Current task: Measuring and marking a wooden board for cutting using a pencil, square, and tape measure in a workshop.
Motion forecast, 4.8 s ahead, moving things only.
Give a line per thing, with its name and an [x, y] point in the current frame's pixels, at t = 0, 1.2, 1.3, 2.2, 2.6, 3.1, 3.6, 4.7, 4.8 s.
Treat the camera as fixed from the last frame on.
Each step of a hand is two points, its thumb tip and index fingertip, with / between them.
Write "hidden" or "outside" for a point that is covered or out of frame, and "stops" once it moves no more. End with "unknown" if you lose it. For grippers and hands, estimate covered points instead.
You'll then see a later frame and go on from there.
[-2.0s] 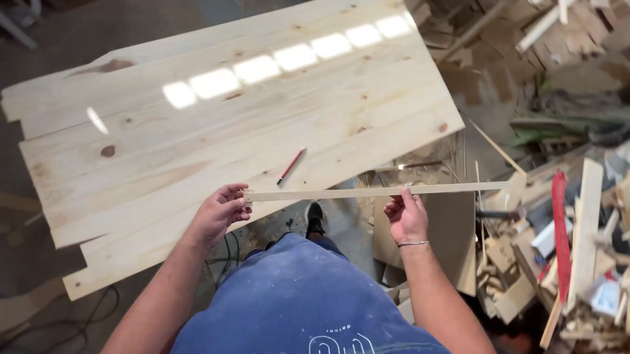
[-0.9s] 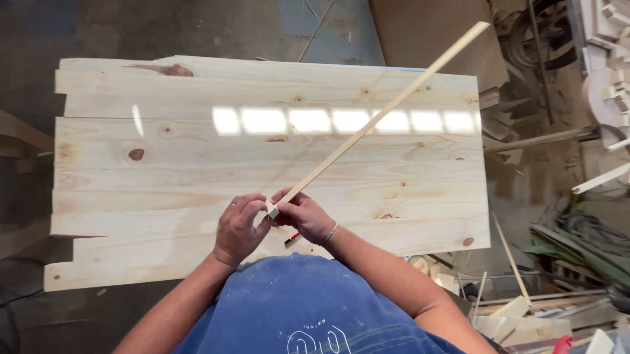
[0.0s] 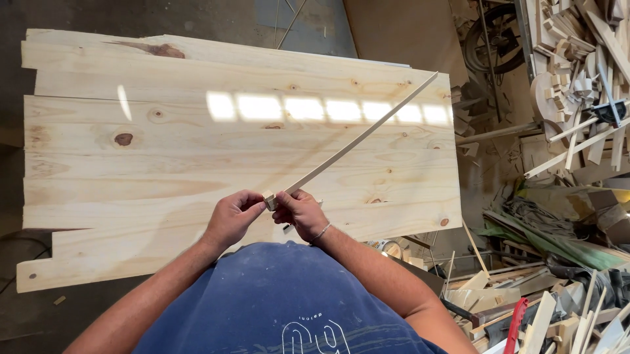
long wooden strip with end block: [356, 141] [244, 158] [245, 154] [245, 135] [253, 145] [266, 148] [276, 137] [272, 131] [269, 141]
left hand: [265, 204]/[265, 197] [206, 164]/[214, 166] [205, 163]/[206, 165] [231, 157]/[218, 135] [232, 152]/[222, 149] [224, 161]/[212, 155] [245, 143]/[225, 130] [233, 131]/[212, 116] [229, 146]/[208, 131]
right hand: [276, 191]/[278, 198] [358, 186]/[356, 180] [360, 184]/[358, 180] [372, 155]/[380, 135] [374, 157]/[379, 139] [373, 156]/[379, 144] [374, 154]/[380, 144] [375, 155]/[381, 151] [375, 156]/[381, 150]

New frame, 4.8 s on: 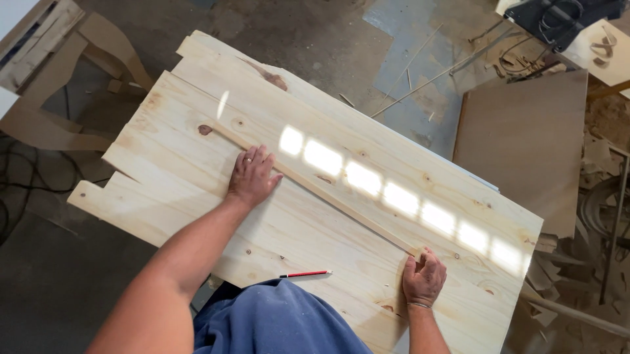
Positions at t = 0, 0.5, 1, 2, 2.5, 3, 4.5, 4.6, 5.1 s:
long wooden strip with end block: [317, 190] [302, 234] [302, 238] [296, 198] [288, 186] [281, 193] [287, 159] [286, 159] [276, 161]
left hand: [280, 176]/[271, 155] [255, 234]/[249, 219] [248, 235]/[248, 225] [246, 182]/[238, 176] [237, 163]/[229, 153] [229, 229]/[214, 209] [206, 139]/[206, 143] [206, 140]/[207, 144] [219, 219]/[212, 208]
right hand: [413, 260]/[423, 258] [414, 261]/[425, 258] [414, 260]/[427, 257] [311, 212]/[316, 205] [299, 194]/[301, 191] [298, 194]/[300, 189] [285, 162]/[289, 155] stops

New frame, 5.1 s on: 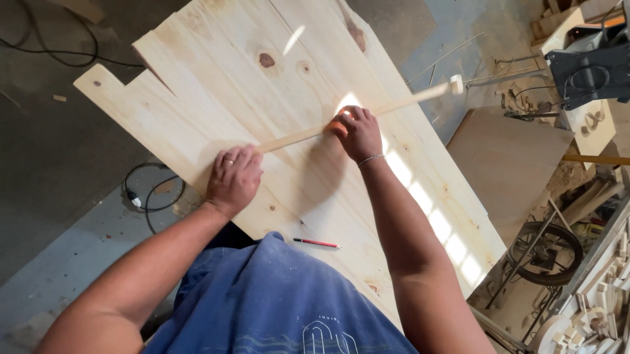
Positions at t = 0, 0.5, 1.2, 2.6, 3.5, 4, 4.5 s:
long wooden strip with end block: [335, 126] [332, 128] [338, 139] [337, 151] stops
left hand: [262, 168]/[259, 154] [263, 183]/[253, 173] [271, 218]/[254, 209] [269, 225]/[259, 213] [242, 170]/[239, 169] [263, 119]/[257, 110] [298, 109]/[292, 76]
right hand: [332, 131]/[337, 122] [330, 133]/[333, 123] [334, 145]/[334, 138] [331, 159]/[334, 153] [330, 157]/[337, 149] [332, 154]/[336, 155] [327, 154]/[334, 157]

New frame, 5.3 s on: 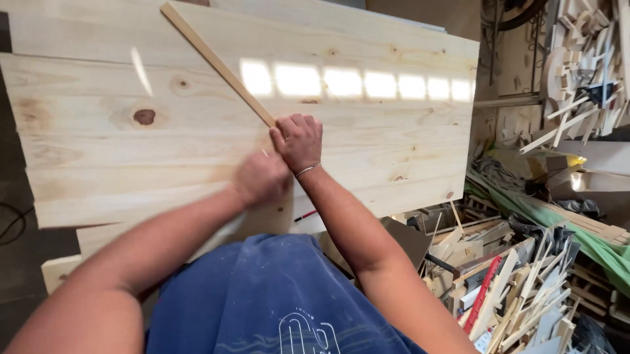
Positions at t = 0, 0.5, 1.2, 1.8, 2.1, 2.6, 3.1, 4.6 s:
red pencil: [308, 214] [280, 193] [72, 122] stops
left hand: [283, 177]/[279, 175] [267, 199]/[265, 197] [214, 126]/[206, 92] [266, 99]/[260, 60] [263, 102]/[256, 62] [260, 101]/[253, 64] [260, 106]/[255, 70] [269, 96]/[273, 64]

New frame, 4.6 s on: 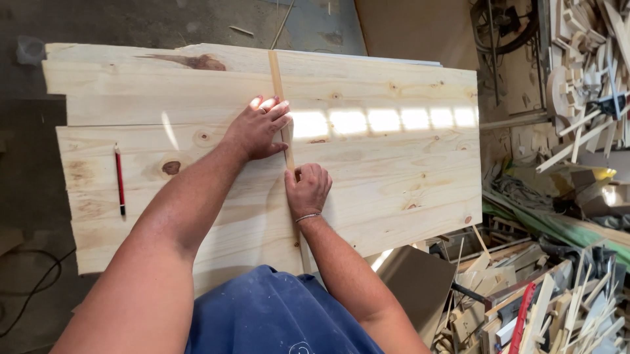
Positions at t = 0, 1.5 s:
left hand: [287, 147]/[289, 119] [275, 159]/[259, 143]

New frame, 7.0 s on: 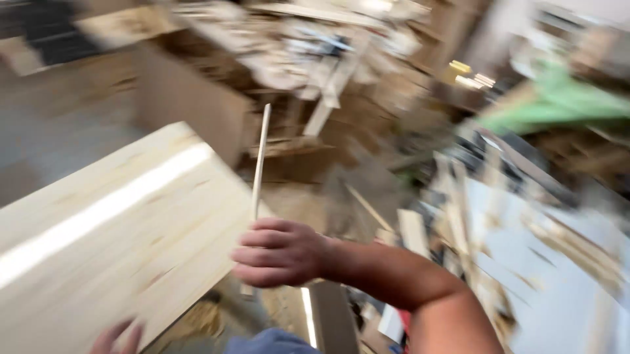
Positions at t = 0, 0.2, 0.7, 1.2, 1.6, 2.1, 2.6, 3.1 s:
shorter thin wooden strip: [256, 202] [120, 264] outside outside outside outside outside outside
left hand: [134, 326]/[129, 319] outside outside outside outside outside outside outside
right hand: [248, 279]/[245, 270] [192, 257]/[201, 257] [105, 259]/[99, 259] [90, 268]/[100, 257] outside outside outside outside

